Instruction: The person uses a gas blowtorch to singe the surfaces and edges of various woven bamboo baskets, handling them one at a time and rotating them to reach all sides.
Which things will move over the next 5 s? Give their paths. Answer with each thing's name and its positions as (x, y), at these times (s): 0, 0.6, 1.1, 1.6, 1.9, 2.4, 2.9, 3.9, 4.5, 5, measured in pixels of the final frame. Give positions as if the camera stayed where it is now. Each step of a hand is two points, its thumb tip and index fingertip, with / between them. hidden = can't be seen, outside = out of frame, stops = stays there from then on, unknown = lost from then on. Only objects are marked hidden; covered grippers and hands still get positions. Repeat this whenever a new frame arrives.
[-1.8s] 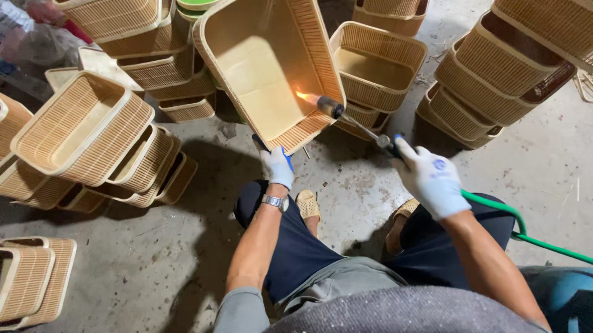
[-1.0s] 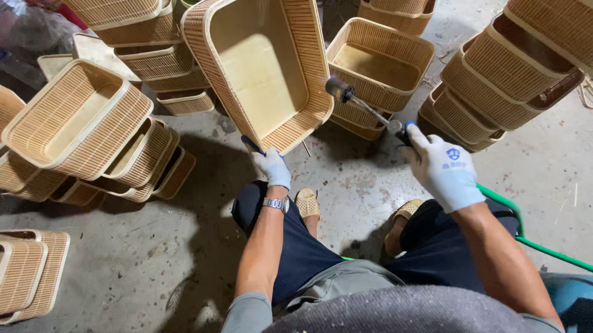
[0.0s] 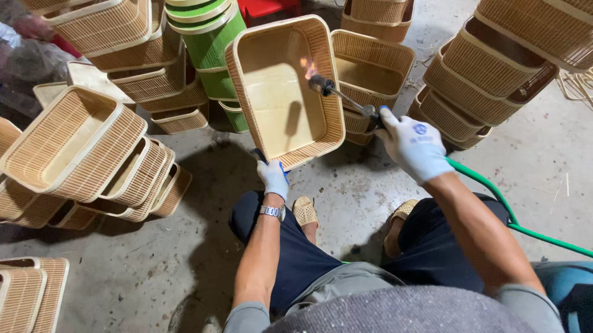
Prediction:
gas blowtorch with green hose: (357, 106) (331, 125) (329, 94) (344, 74) (369, 69) (428, 46) (454, 39) (473, 58) (446, 86) (439, 124)
rectangular woven bamboo basket: (284, 91) (309, 90) (315, 97) (304, 104) (299, 104) (312, 107) (323, 108) (296, 91) (293, 84) (282, 90)
left hand: (276, 160)/(272, 151) (290, 161)/(292, 153) (290, 162)/(285, 163) (280, 159)/(281, 159) (275, 161)/(272, 153) (270, 162)/(255, 141) (271, 163)/(260, 143) (278, 161)/(280, 158) (280, 157)/(281, 159) (275, 156)/(289, 154)
right hand: (378, 134)/(383, 109) (354, 145)/(354, 123) (351, 124)/(354, 96) (365, 105)/(368, 76) (392, 98)/(393, 72) (482, 75)/(473, 59) (512, 60)/(502, 41) (531, 87)/(521, 62) (486, 117)/(478, 92) (471, 156)/(469, 128)

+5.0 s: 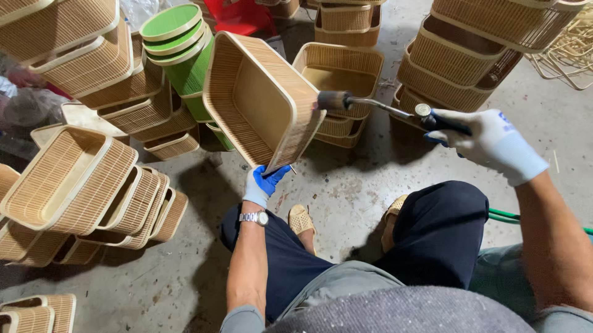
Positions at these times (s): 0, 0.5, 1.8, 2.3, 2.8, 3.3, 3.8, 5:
gas blowtorch with green hose: (403, 114) (383, 129) (420, 105) (406, 112) (395, 135) (374, 153) (376, 155) (367, 147)
rectangular woven bamboo basket: (262, 102) (249, 107) (275, 129) (272, 130) (272, 132) (265, 138) (278, 141) (281, 137)
left hand: (264, 165)/(277, 161) (261, 166)/(271, 161) (207, 129)/(208, 110) (216, 112)/(210, 92) (230, 98)/(225, 75) (246, 104)/(218, 69) (246, 104)/(229, 99) (223, 99)/(254, 97)
right hand: (436, 140)/(431, 114) (414, 154)/(410, 131) (444, 128)/(440, 114) (430, 133)/(428, 117) (422, 154)/(417, 140) (396, 172)/(393, 151) (402, 174)/(396, 154) (391, 168)/(389, 151)

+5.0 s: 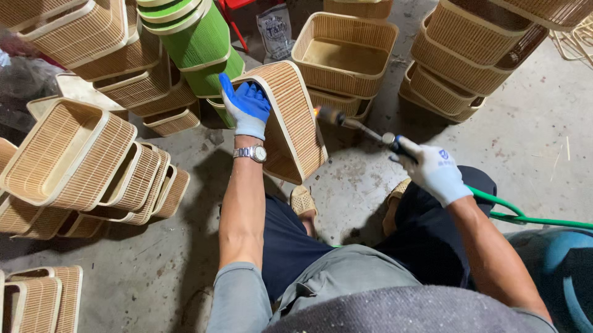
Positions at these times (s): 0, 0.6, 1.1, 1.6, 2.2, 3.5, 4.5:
gas blowtorch with green hose: (374, 135) (373, 124) (377, 113) (379, 101) (435, 101) (454, 94) (416, 123)
rectangular woven bamboo basket: (283, 120) (289, 127) (295, 127) (306, 136) (293, 138) (270, 134) (266, 98)
left hand: (220, 78)/(254, 76) (234, 93)/(268, 90) (255, 107)/(283, 98) (259, 117)/(275, 124) (243, 119)/(243, 124) (192, 139)/(204, 130) (198, 131)/(210, 119)
right hand: (398, 158)/(398, 139) (396, 149)/(394, 125) (408, 137)/(402, 114) (415, 119)/(406, 97) (490, 119)/(475, 96) (511, 120)/(499, 96) (448, 144)/(438, 124)

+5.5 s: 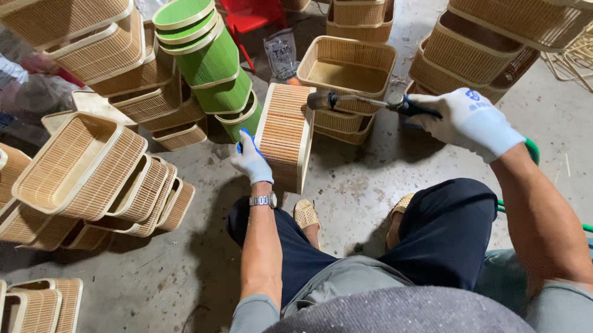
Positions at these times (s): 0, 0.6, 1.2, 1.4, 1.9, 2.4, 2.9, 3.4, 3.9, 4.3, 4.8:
gas blowtorch with green hose: (382, 104) (366, 140) (401, 130) (421, 100) (454, 62) (427, 74) (416, 80) (401, 84) (409, 77) (391, 89) (321, 107)
rectangular woven bamboo basket: (285, 137) (288, 145) (262, 121) (267, 88) (359, 34) (355, 40) (364, 40) stops
rectangular woven bamboo basket: (79, 166) (79, 166) (79, 166) (79, 166) (79, 166) (79, 166) (79, 166) (79, 166) (89, 157) (95, 162) (164, 105)
left hand: (242, 131)/(252, 136) (249, 116)/(252, 112) (215, 102)/(226, 93) (279, 89)/(278, 90) (328, 75)/(327, 66) (342, 77)/(336, 63) (292, 90)/(273, 65) (127, 182)/(80, 175) (122, 181)/(81, 177) (118, 183)/(110, 190) (178, 161)/(168, 165)
right hand: (415, 121)/(404, 99) (407, 156)/(388, 134) (430, 152)/(425, 131) (434, 127)/(446, 106) (458, 96)/(476, 75) (433, 99)/(446, 83) (424, 107)/(433, 87) (411, 118)/(415, 104) (414, 115)/(420, 106) (409, 113)/(412, 105) (350, 130)/(343, 106)

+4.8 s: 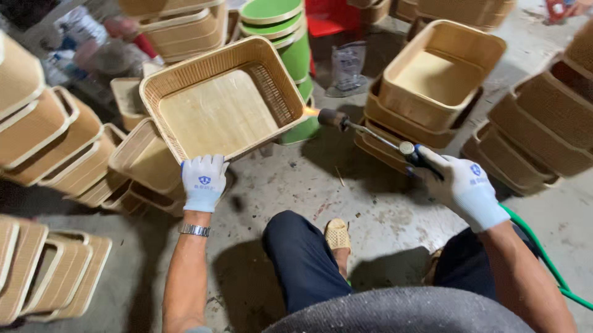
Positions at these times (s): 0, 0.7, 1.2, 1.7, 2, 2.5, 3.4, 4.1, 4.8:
gas blowtorch with green hose: (389, 143) (444, 146) (465, 125) (451, 121) (452, 120) (403, 117) (453, 140) (468, 116) (452, 127)
rectangular woven bamboo basket: (224, 104) (280, 106) (300, 114) (319, 124) (323, 124) (347, 128) (323, 120) (353, 131) (409, 199)
left hand: (228, 163)/(218, 165) (268, 174)/(263, 172) (278, 177)/(277, 177) (290, 182)/(290, 181) (292, 182)/(294, 181) (312, 184)/(313, 182) (298, 179)/(300, 178) (353, 206)/(343, 205) (374, 214)/(356, 201)
right hand: (416, 174)/(415, 148) (465, 179)/(473, 153) (484, 157)/(492, 134) (473, 155)/(477, 130) (470, 156)/(477, 132) (428, 150)/(433, 124) (474, 171)/(486, 156) (457, 150)/(478, 152) (468, 165)/(477, 154)

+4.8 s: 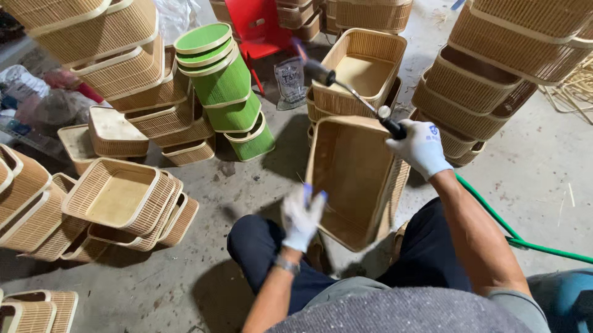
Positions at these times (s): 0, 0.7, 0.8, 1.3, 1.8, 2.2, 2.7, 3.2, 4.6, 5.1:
gas blowtorch with green hose: (371, 107) (354, 132) (341, 161) (324, 168) (342, 168) (339, 157) (323, 132) (320, 146) (385, 141) (390, 147)
rectangular woven bamboo basket: (357, 180) (325, 153) (314, 147) (290, 134) (251, 133) (251, 134) (278, 136) (283, 136) (252, 127) (261, 125)
left hand: (323, 198)/(307, 189) (295, 179)/(298, 179) (291, 176)/(294, 173) (275, 171)/(279, 178) (256, 170)/(261, 174) (256, 173)/(259, 175) (268, 174)/(274, 177) (271, 174)/(273, 175) (239, 161)/(241, 159) (232, 147)/(231, 152)
right hand: (390, 137)/(396, 127) (379, 158)/(376, 140) (362, 173)/(358, 159) (346, 181)/(347, 166) (365, 185)/(368, 168) (361, 179)/(364, 160) (341, 153)/(346, 138) (345, 167)/(347, 151) (408, 167)/(410, 145) (413, 171)/(412, 153)

